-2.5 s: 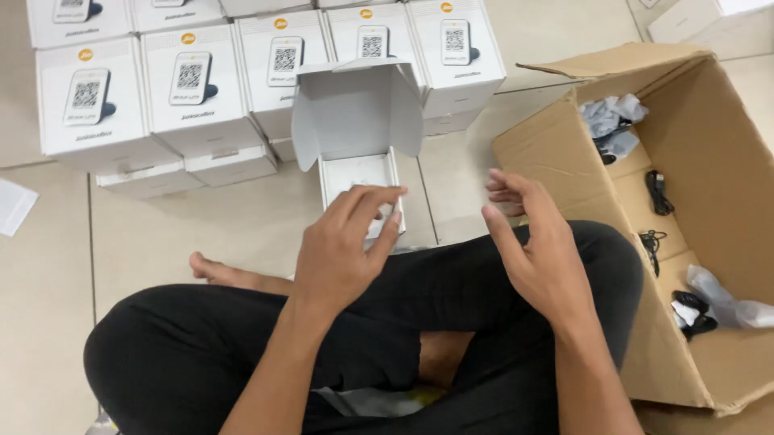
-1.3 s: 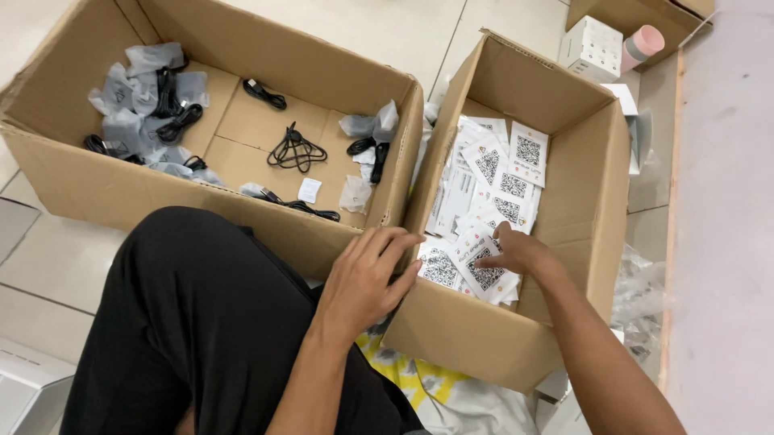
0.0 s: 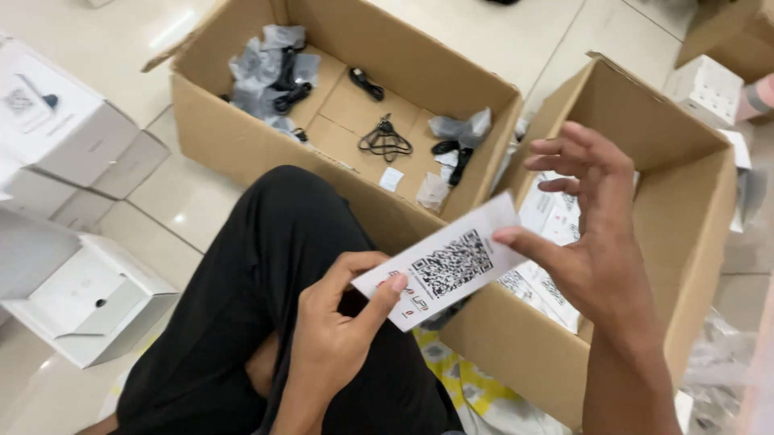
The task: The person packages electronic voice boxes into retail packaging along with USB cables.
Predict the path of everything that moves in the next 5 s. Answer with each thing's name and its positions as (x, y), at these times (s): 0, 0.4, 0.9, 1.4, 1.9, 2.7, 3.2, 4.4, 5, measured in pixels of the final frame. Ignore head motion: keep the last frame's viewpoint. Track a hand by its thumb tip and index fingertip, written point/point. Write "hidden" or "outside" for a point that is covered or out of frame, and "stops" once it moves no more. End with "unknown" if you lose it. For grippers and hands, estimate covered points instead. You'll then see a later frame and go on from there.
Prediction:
white JioVoiceBox retail box: (87, 300) (87, 300) (87, 300) (87, 300) (87, 300) (87, 300) (78, 283) (102, 276) (118, 274)
QR code card: (445, 262) (91, 292) outside outside outside outside outside hidden hidden
left hand: (401, 282)/(391, 268) (50, 383)/(60, 367) outside outside (5, 394)/outside outside outside outside outside/(46, 431)
right hand: (495, 247)/(553, 146) (179, 314)/(172, 299) outside outside (23, 366)/outside outside outside outside/(18, 287) (40, 317)/(113, 288)

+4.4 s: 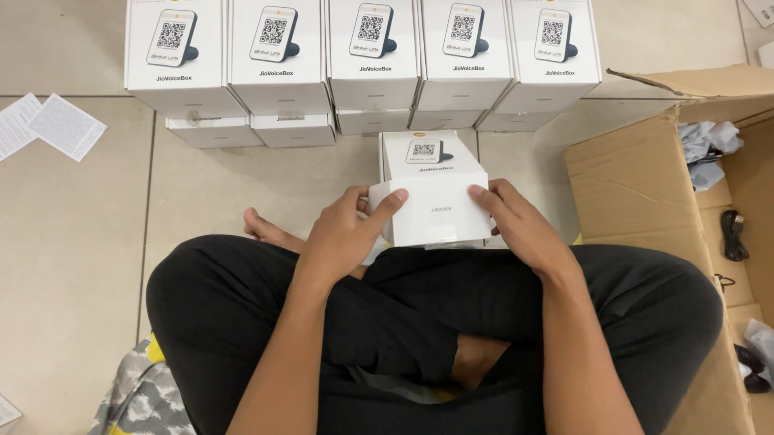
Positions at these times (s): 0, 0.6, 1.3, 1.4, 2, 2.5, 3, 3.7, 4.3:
white JioVoiceBox retail box: (431, 191) (418, 189) (422, 193) (423, 192) (428, 187) (428, 185) (422, 193) (423, 216) (366, 192)
left hand: (403, 195)/(372, 199) (391, 216)/(362, 265) (396, 223)/(384, 237) (397, 221)/(387, 240) (407, 214)/(393, 213) (395, 207)/(373, 205) (387, 205)/(369, 211) (392, 215)/(375, 180) (314, 231)/(306, 193)
right hand: (479, 185)/(474, 192) (444, 211)/(467, 226) (446, 215)/(459, 232) (446, 214)/(458, 234) (453, 207)/(468, 222) (488, 178)/(470, 202) (488, 181)/(464, 201) (464, 196)/(457, 184) (478, 198)/(461, 172)

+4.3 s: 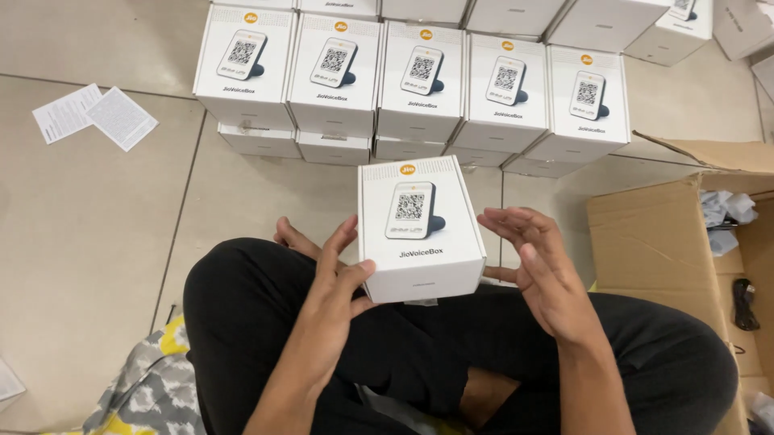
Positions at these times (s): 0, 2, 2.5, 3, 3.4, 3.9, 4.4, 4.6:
white JioVoiceBox retail box: (418, 230) hidden (316, 4) stops
left hand: (364, 260)/(353, 222) (292, 19)/outside (430, 231)/(411, 193) (402, 300)/(371, 224) outside outside outside outside
right hand: (521, 247)/(504, 220) (441, 226)/(439, 216) (483, 241)/(489, 217) (488, 290)/(493, 243) outside/(140, 370) outside outside outside/(34, 434)

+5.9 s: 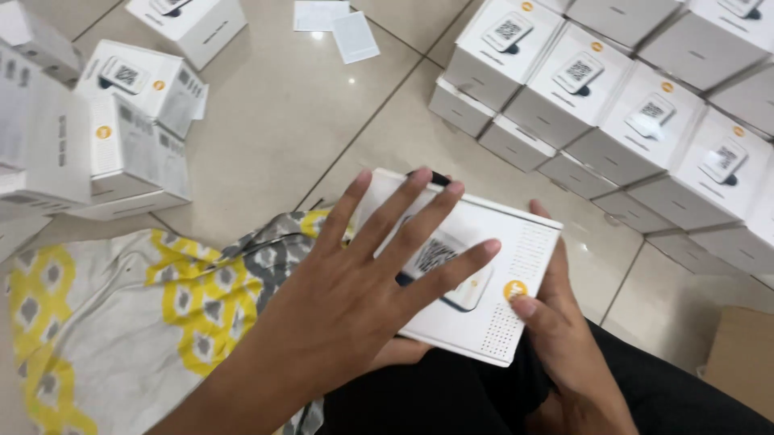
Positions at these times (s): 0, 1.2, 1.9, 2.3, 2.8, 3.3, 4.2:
white JioVoiceBox retail box: (457, 266) (627, 210) (602, 254) (584, 220) (571, 220) (580, 225) (582, 217)
left hand: (452, 363)/(490, 240) (614, 199)/(560, 177) (620, 214)/(582, 216) (596, 180)/(566, 211) (574, 176)/(552, 204) (554, 208)/(545, 191) (554, 221)/(547, 194)
right hand: (514, 300)/(528, 219) (688, 252)/(706, 227) (746, 253)/(710, 238) (589, 281)/(605, 266) (620, 271)/(631, 266) (665, 236)/(685, 231) (739, 102)/outside

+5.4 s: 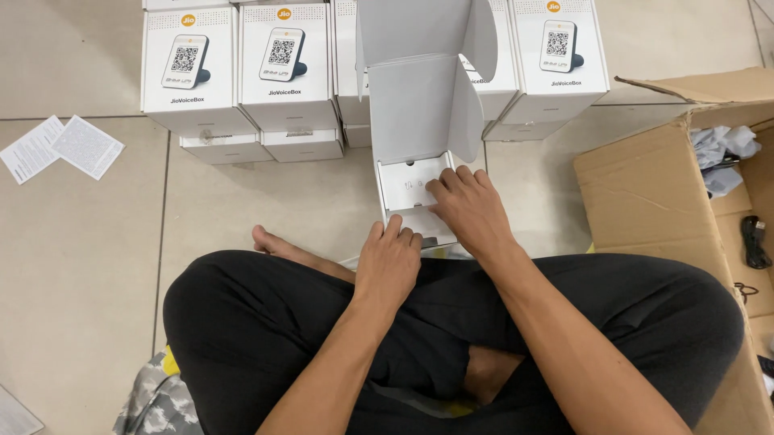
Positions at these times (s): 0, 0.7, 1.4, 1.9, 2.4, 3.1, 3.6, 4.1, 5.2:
coiled black USB cable: hidden (769, 375) (769, 375) (769, 375) outside outside outside (531, 253) (466, 210)
plastic-wrapped power adapter: hidden outside outside outside outside outside outside (464, 242) (425, 235)
left hand: (410, 250)/(408, 247) (462, 252)/(454, 232) outside outside outside outside outside (476, 241)/(474, 215) (453, 276)/(435, 239)
right hand: (436, 206)/(434, 187) (479, 228)/(485, 210) outside outside outside outside outside (511, 272)/(520, 223) (465, 222)/(470, 190)

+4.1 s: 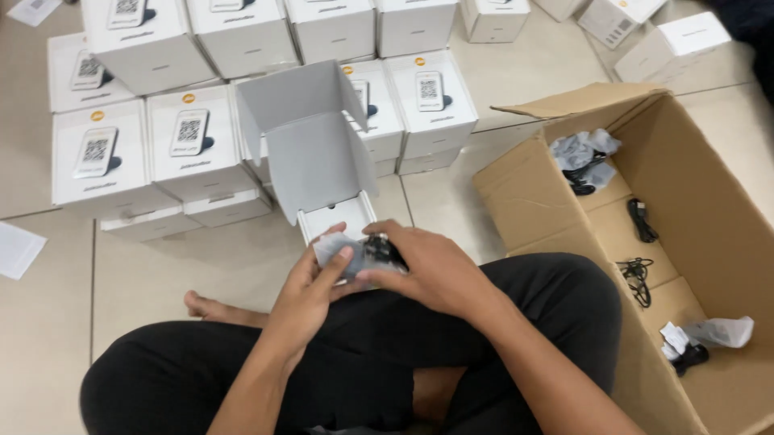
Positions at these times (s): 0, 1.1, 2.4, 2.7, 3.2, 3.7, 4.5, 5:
white JioVoiceBox retail box: (341, 230) (341, 230) (341, 230) (341, 230) (341, 230) (341, 230) (323, 232) (334, 225)
coiled black USB cable: (382, 251) (335, 227) (298, 250) (296, 254) (300, 252) (307, 252) (303, 245) hidden
plastic-wrapped power adapter: (340, 255) (333, 259) (318, 264) (318, 264) (318, 264) hidden hidden hidden
left hand: (344, 251)/(349, 231) (359, 291)/(339, 260) (299, 264)/(280, 260) (304, 269)/(289, 262) (304, 272)/(290, 256) (307, 275)/(292, 262) (250, 214)/(261, 197) (269, 218)/(273, 198)
right hand: (369, 270)/(377, 229) (343, 238)/(344, 210) (338, 266)/(326, 242) (340, 274)/(322, 246) (336, 267)/(324, 239) (331, 254)/(321, 235) (368, 166)/(367, 149) (376, 172)/(361, 173)

